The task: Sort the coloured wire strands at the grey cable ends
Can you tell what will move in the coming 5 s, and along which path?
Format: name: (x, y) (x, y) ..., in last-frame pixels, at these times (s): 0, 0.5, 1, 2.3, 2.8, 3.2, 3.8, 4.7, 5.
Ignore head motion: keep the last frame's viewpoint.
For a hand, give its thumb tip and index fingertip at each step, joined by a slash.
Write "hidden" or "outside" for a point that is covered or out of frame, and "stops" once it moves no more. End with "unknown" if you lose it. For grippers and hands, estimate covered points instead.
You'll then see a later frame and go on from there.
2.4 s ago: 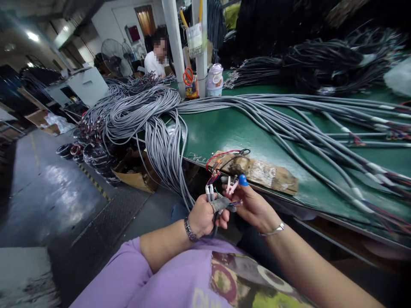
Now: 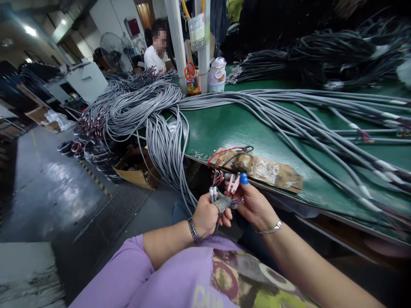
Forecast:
bunch of grey cables with coloured wire ends: (215, 192) (217, 202) (212, 199) (210, 203) (204, 200) (209, 194) (215, 193) (212, 197) (213, 192)
left hand: (233, 195)/(227, 207) (233, 208)/(228, 222) (230, 203)/(225, 211) (227, 209)/(223, 216) (221, 204)/(220, 213) (229, 199)/(226, 208) (235, 198)/(232, 208) (232, 202)/(228, 213) (233, 196)/(230, 204)
right hand: (242, 172)/(230, 180) (229, 200)/(226, 203) (233, 202)/(232, 207) (220, 203)/(222, 209) (235, 191)/(238, 197) (240, 177)/(230, 190) (246, 175)/(230, 188) (241, 175)/(231, 185) (241, 172)/(227, 184)

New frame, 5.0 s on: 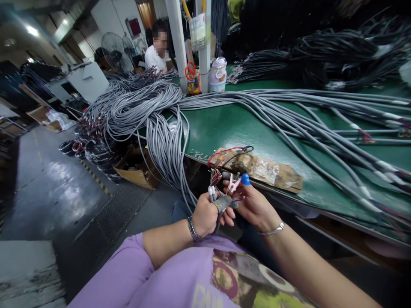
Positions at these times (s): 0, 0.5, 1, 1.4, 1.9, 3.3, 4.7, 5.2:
bunch of grey cables with coloured wire ends: (213, 192) (212, 193) (205, 199) (206, 192) (210, 194) (212, 206) (214, 206) (211, 205)
left hand: (233, 196)/(229, 204) (233, 199)/(228, 207) (222, 200)/(221, 211) (224, 192)/(223, 201) (227, 193)/(224, 202) (228, 210)/(223, 220) (231, 213)/(226, 222) (228, 210)/(223, 219)
right hand: (241, 172)/(227, 184) (243, 174)/(230, 181) (241, 175)/(228, 182) (240, 175)/(233, 187) (242, 174)/(226, 185) (233, 205)/(231, 207) (226, 206)/(229, 210) (237, 198)/(241, 203)

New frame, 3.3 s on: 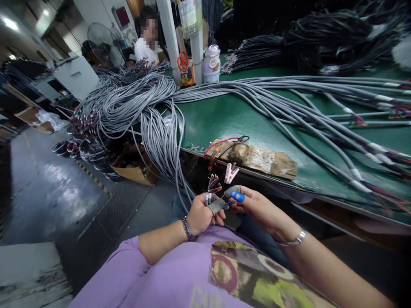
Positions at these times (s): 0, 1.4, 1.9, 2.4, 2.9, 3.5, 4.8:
bunch of grey cables with coloured wire ends: (210, 197) (212, 197) (209, 196) (208, 183) (212, 184) (213, 197) (205, 191)
left hand: (226, 200)/(221, 210) (228, 203)/(224, 212) (226, 200)/(221, 209) (229, 185)/(226, 195) (232, 185)/(228, 197) (229, 199)/(224, 210) (223, 197)/(221, 209)
right hand: (230, 195)/(229, 197) (224, 197)/(227, 200) (234, 188)/(238, 193) (239, 167)/(229, 180) (238, 162)/(224, 172) (240, 193)/(240, 204) (227, 201)/(227, 203)

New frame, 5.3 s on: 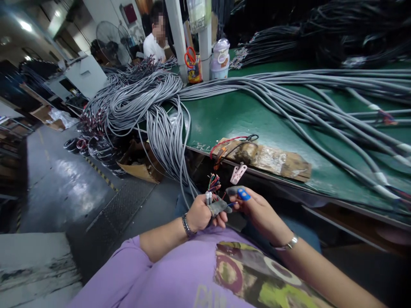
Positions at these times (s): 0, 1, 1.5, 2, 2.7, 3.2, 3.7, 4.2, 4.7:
bunch of grey cables with coloured wire ends: (210, 196) (210, 184) (213, 182) (214, 187) (215, 185) (208, 190) (212, 192) (204, 186) (212, 186)
left hand: (228, 201)/(224, 212) (232, 186)/(229, 197) (235, 185)/(232, 194) (235, 190)/(232, 201) (233, 183)/(234, 194) (227, 189)/(227, 199) (230, 191)/(228, 203) (223, 187)/(224, 197) (229, 183)/(232, 195)
right hand: (235, 191)/(230, 195) (254, 166)/(238, 177) (246, 162)/(231, 172) (253, 162)/(232, 174) (246, 163)/(228, 175) unknown

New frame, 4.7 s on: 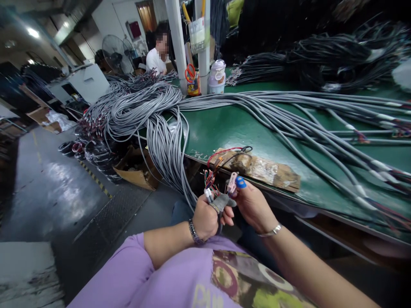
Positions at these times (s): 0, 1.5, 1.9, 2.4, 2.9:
left hand: (226, 192)/(228, 204) (223, 193)/(222, 205) (225, 199)/(222, 209) (230, 205)/(226, 216) (224, 193)/(223, 203)
right hand: (240, 177)/(234, 187) (233, 189)/(228, 197) (225, 197)/(225, 198) (223, 200)/(224, 202) (240, 184)/(233, 189)

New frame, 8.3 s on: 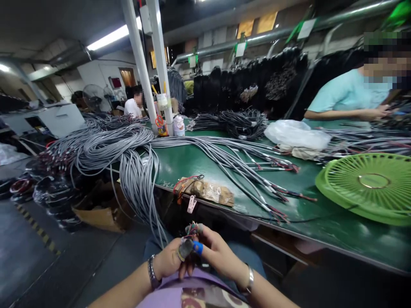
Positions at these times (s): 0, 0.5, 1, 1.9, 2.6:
bunch of grey cables with coloured wire ends: (190, 239) (174, 229) (170, 228) (178, 231) (170, 228)
left hand: (188, 241)/(197, 260) (178, 223)/(182, 237) (175, 222)/(184, 233) (195, 241)/(191, 225) (189, 232)/(182, 224)
right hand: (190, 242)/(187, 239) (193, 221)/(188, 230) (219, 215)/(193, 211) (210, 216)/(187, 210) (210, 220)/(186, 210)

